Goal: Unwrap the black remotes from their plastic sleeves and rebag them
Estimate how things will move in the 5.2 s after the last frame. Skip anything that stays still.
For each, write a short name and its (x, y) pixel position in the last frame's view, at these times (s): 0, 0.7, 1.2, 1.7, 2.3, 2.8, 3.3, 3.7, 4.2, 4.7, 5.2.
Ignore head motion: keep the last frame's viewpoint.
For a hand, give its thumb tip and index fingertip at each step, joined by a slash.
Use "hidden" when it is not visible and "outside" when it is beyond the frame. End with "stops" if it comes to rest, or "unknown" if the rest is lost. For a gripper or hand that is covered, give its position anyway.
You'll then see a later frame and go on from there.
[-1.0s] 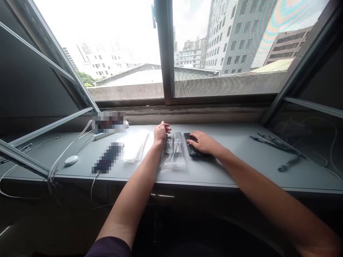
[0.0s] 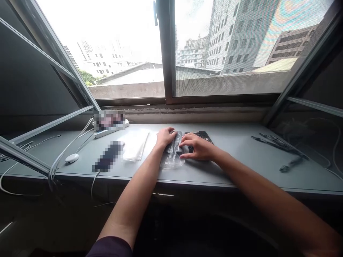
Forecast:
black remote control: (180, 145) (186, 134) (183, 133) (186, 133) (187, 138) (185, 137) (187, 136) (189, 137) stops
clear plastic sleeve: (179, 149) (185, 134) (181, 131) (184, 132) (187, 138) (184, 136) (185, 134) (186, 134) (184, 131) (181, 133) (181, 129)
left hand: (177, 132)/(176, 130) (172, 130)/(175, 130) (170, 120)/(171, 123) (174, 119)/(175, 122) (172, 117)/(177, 125) (169, 116)/(177, 124) (174, 118)/(177, 127) (175, 119)/(177, 130) (177, 122)/(176, 133) (178, 124)/(173, 137) (175, 124)/(176, 136)
right hand: (181, 158)/(179, 150) (190, 131)/(189, 132) (190, 130)/(187, 132) (188, 134)/(185, 136) (186, 141)/(184, 141) (186, 140)/(184, 141) (187, 139)/(184, 140) stops

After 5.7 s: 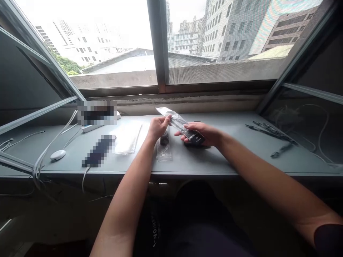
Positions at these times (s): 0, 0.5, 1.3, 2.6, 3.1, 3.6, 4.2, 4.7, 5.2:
black remote control: (186, 130) (186, 130) (192, 126) (188, 134) (191, 132) (191, 131) (191, 129) (191, 127) (191, 122)
clear plastic sleeve: (175, 120) (171, 118) (153, 112) (167, 116) (143, 119) (127, 139) (131, 139) (127, 140) (127, 140)
left hand: (173, 115)/(169, 127) (173, 116)/(170, 126) (145, 107)/(149, 113) (163, 114)/(164, 115) (143, 116)/(142, 114) (131, 130)/(125, 127) (139, 138)/(129, 125) (166, 113)/(160, 106) (159, 118)/(160, 116)
right hand: (184, 128)/(180, 129) (183, 128)/(180, 130) (186, 122)/(183, 123) (182, 136)/(174, 134) (184, 133)/(177, 131) (184, 132)/(177, 130) (183, 128)/(177, 126) (190, 115)/(179, 120) (188, 119)/(184, 118)

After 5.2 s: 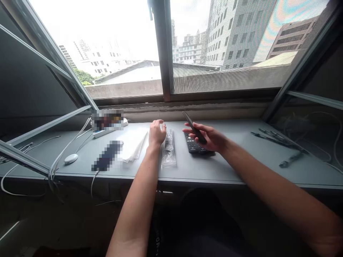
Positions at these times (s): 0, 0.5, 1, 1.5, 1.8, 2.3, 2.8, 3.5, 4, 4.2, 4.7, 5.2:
black remote control: (195, 128) (195, 128) (193, 128) (195, 128) (191, 128) (190, 129) (187, 127) (183, 140) (180, 141) (181, 140) (183, 127) (180, 137)
left hand: (165, 125)/(165, 122) (164, 125)/(166, 124) (164, 124)/(166, 124) (164, 124)/(165, 122) (164, 123)/(165, 122) (164, 123)/(166, 122) (164, 123)/(166, 122) (164, 124)/(167, 123) (166, 125)/(168, 123) (173, 130)/(178, 125) (168, 129)/(173, 125) (168, 129)/(172, 125)
right hand: (193, 126)/(188, 125) (195, 122)/(189, 122) (196, 123)/(188, 123) (194, 124)/(191, 125) (195, 122)/(190, 126) (192, 127)/(187, 125) (189, 135)/(189, 127) (189, 142)/(188, 138) (186, 145)/(186, 140) (186, 142)/(186, 139) (185, 133)/(184, 128) (184, 136)/(179, 132)

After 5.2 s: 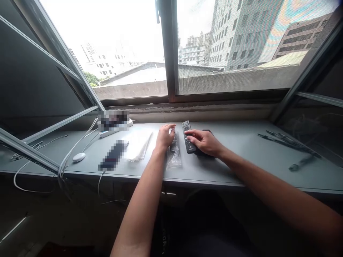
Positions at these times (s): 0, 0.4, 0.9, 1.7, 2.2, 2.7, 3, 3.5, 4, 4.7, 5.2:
black remote control: (189, 137) (184, 143) (187, 145) stops
black remote control: (174, 145) (174, 145) (174, 145) (172, 144) (173, 133) (177, 131) (180, 127) (182, 130) stops
clear plastic sleeve: (174, 151) (174, 151) (174, 151) (171, 149) (175, 136) (179, 133) (180, 127) (181, 130) (180, 128) (178, 126) (178, 125)
left hand: (173, 129)/(177, 126) (177, 131)/(178, 129) (178, 133)/(178, 130) (175, 136)/(171, 126) (172, 123)/(163, 117) (166, 120)/(170, 120) (165, 122)/(167, 121) (169, 120)/(170, 120) unknown
right hand: (189, 137)/(184, 133) (184, 143)/(180, 141) (187, 144)/(182, 143) (186, 143)/(183, 137) (185, 143)/(177, 134) (188, 138)/(183, 139) (190, 132)/(186, 128) (188, 135)/(187, 132) stops

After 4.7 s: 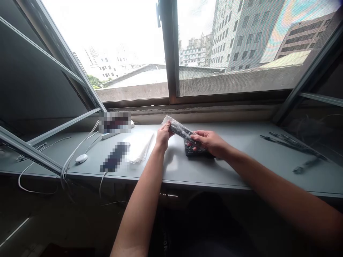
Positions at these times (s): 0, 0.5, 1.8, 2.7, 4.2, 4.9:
black remote control: (182, 131) (184, 131) (187, 133) (191, 137) (190, 141) (189, 150)
clear plastic sleeve: (178, 128) (178, 127) (177, 125) (167, 124) (172, 120) (172, 132)
left hand: (170, 120)/(173, 123) (172, 120)/(175, 125) (173, 120)/(176, 127) (165, 119)/(166, 123) (174, 122)/(173, 124) (162, 124)/(162, 125)
right hand: (190, 137)/(189, 137) (190, 135)/(189, 136) (189, 137)/(188, 137) (189, 138)/(189, 141) (189, 150)/(182, 145) (191, 159)/(183, 156)

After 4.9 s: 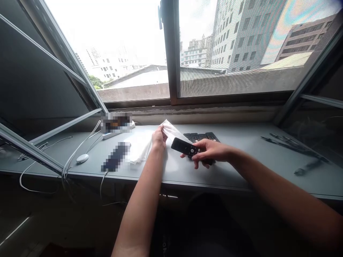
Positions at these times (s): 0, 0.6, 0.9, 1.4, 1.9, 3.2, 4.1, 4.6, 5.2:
black remote control: (190, 151) (191, 151) (192, 144) (192, 140) (200, 132) (193, 139) (195, 138) (196, 138) (200, 133)
clear plastic sleeve: (173, 133) (171, 134) (173, 129) (171, 126) (168, 130) (176, 129) (139, 144) (145, 144) (142, 147)
left hand: (163, 124)/(163, 126) (159, 124)/(161, 126) (167, 123)/(169, 125) (168, 126)/(168, 125) (168, 129)/(165, 126) (172, 123)/(175, 123) (140, 137)/(136, 132) (153, 145)/(146, 137) (184, 132)/(184, 129)
right hand: (192, 160)/(183, 157) (194, 162)/(184, 159) (192, 154)/(184, 150) (191, 149)/(184, 144) (194, 136)/(192, 136) (191, 143)/(189, 144) (193, 143)/(192, 144) (194, 140)/(193, 142) (200, 128)/(192, 129)

